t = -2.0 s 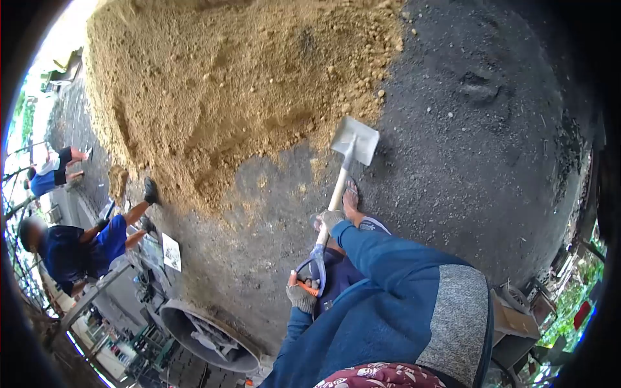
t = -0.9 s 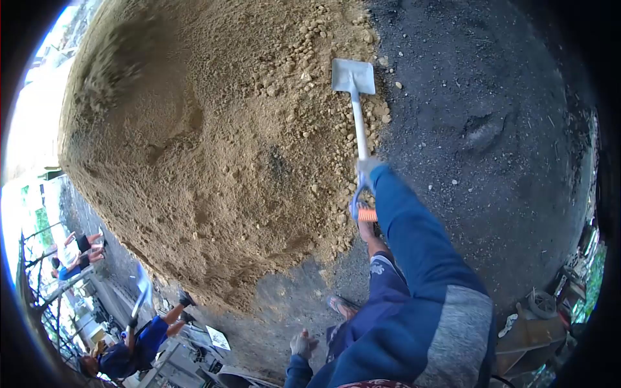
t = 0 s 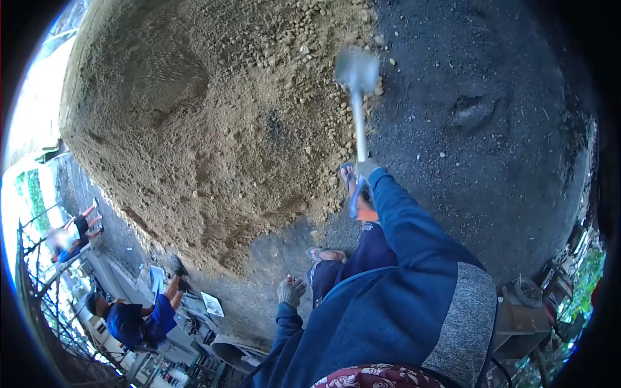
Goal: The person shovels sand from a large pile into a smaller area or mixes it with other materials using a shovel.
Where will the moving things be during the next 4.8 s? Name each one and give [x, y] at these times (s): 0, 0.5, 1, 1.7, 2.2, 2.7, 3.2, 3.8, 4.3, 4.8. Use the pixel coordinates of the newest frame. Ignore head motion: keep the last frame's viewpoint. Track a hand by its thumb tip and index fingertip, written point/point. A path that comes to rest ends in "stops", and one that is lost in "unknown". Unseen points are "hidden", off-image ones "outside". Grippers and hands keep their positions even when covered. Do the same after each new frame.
shovel with wooden shaft and blue-orange D-handle: [360, 134] [400, 73] [320, 117] [356, 247] [305, 337] [262, 350] [229, 354] [210, 357] [203, 340] [243, 335]
left hand: [287, 275]/[293, 277] [280, 270]/[286, 271] [292, 278]/[298, 278] [312, 323]/[315, 320] [356, 347]/[359, 342] [281, 384]/[280, 376] [223, 363]/[228, 360] [208, 387]/[212, 382] [223, 363]/[227, 362] [253, 375]/[257, 369]
right hand: [360, 157]/[363, 158] [394, 107]/[395, 109] [339, 142]/[344, 137] [363, 251]/[364, 252] [292, 333]/[297, 337] [258, 348]/[263, 352] [228, 345]/[232, 348] [207, 325]/[213, 327] [195, 323]/[196, 324] [241, 331]/[242, 331]

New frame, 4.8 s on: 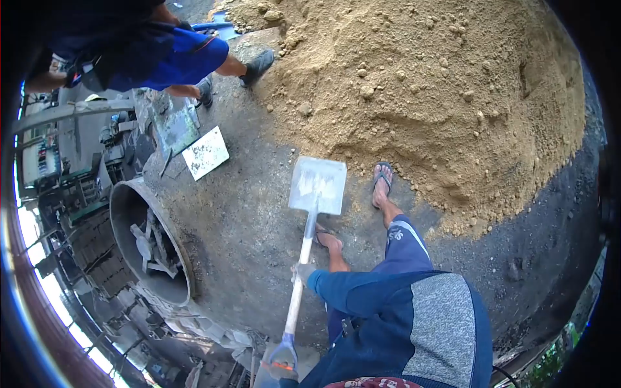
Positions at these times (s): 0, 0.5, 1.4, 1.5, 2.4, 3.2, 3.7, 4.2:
shovel with wooden shaft and blue-orange D-handle: [302, 269] [415, 152] [305, 254] [327, 208] [412, 188] [333, 191] [502, 177] [322, 252]
left hand: [264, 342]/[277, 335] [315, 217]/[324, 222] [254, 321]/[266, 326] [262, 278]/[273, 287] [332, 283]/[336, 271] [268, 258]/[277, 263] [498, 265]/[491, 241] [248, 335]/[262, 336]
right hand: [299, 257]/[298, 257] [424, 130]/[424, 132] [298, 256]/[296, 260] [322, 212]/[321, 214] [430, 147]/[426, 150] [333, 179]/[333, 178] [504, 144]/[494, 148] [313, 255]/[309, 258]

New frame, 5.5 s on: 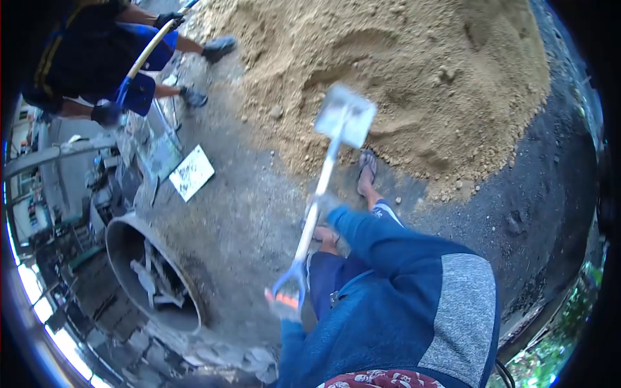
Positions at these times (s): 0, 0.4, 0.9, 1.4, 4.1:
shovel with wooden shaft and blue-orange D-handle: [319, 199] [305, 211] [395, 154] [321, 205] [373, 159]
left hand: [268, 294]/[282, 293] [267, 283]/[274, 281] [328, 207]/[334, 212] [286, 281]/[294, 283] [320, 227]/[329, 230]
right hand: [315, 195]/[313, 199] [302, 208]/[300, 212] [403, 136]/[402, 139] [324, 192]/[323, 192] [372, 150]/[374, 151]

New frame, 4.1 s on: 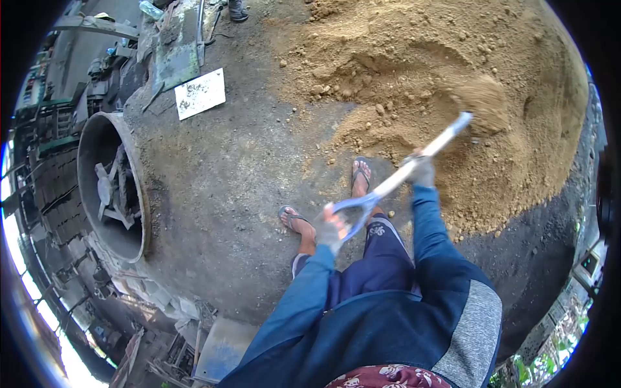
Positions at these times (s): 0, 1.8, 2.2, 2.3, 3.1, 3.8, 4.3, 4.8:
shovel with wooden shaft and blue-orange D-handle: [414, 163] [513, 167] [376, 197] [331, 211] [413, 192] [487, 278] [391, 306] [401, 289]
left hand: [329, 206]/[336, 214] [491, 183]/[489, 187] [275, 246]/[285, 253] [235, 267]/[246, 278] [319, 228]/[325, 241] [490, 362]/[486, 348] [413, 288]/[423, 282] unknown
right hand: [414, 154]/[415, 156] [504, 153]/[501, 154] [372, 187]/[368, 188] [327, 204]/[324, 205] [408, 182]/[407, 183] [465, 224]/[459, 224] [428, 318]/[437, 292] [457, 279]/[470, 258]

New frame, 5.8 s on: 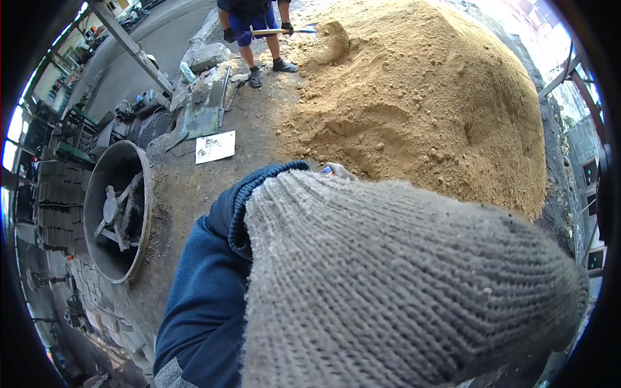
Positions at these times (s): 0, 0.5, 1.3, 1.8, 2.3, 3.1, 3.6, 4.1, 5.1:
shovel with wooden shaft and blue-orange D-handle: [320, 175] [301, 202] [293, 199] [285, 189] [290, 178] [352, 162] [331, 110] [271, 165] [381, 89]
left hand: outside/[475, 336] outside/[405, 350] [236, 196]/[288, 174] [240, 223]/[248, 225] [294, 164]/[299, 168] [368, 160]/[364, 157] [253, 106]/[263, 112] [190, 212]/[202, 214] [331, 86]/[332, 90]
right hand: [334, 182]/[341, 168] [318, 189]/[325, 174] [304, 184]/[311, 170] [303, 161]/[310, 152] [292, 161]/[296, 148] [348, 169]/[337, 173] [364, 114]/[361, 117] [263, 168]/[260, 169] [397, 93]/[395, 95]

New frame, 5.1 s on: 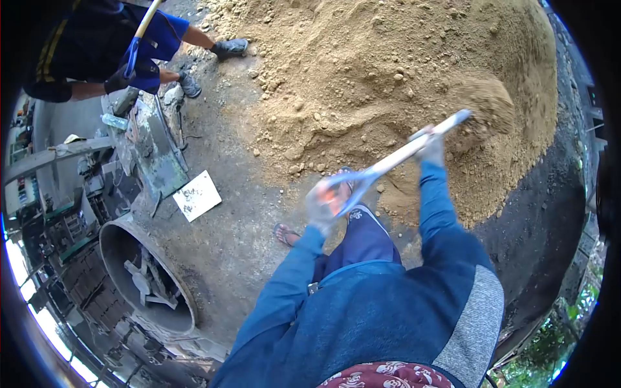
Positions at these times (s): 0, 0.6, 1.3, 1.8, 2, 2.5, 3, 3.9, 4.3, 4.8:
shovel with wooden shaft and blue-orange D-handle: [409, 150] [279, 246] [329, 195] [463, 179] [335, 187] [277, 221] [330, 200] [298, 254] [331, 205] [449, 196]
left hand: [328, 188]/[330, 187] [240, 332]/[252, 321] [258, 265]/[271, 270] [433, 294]/[430, 268] [264, 263]/[270, 257] [241, 295]/[246, 287] [267, 270]/[278, 273] [256, 336]/[268, 332] [275, 268]/[283, 268] [384, 248]/[387, 243]
right hand: [428, 128]/[425, 132] [275, 248]/[272, 251] [331, 186]/[330, 187] [472, 140]/[458, 140] [344, 167]/[343, 169] [275, 211]/[272, 215] [330, 188]/[328, 190] [294, 254]/[292, 253] [327, 194]/[325, 195] [461, 166]/[453, 167]

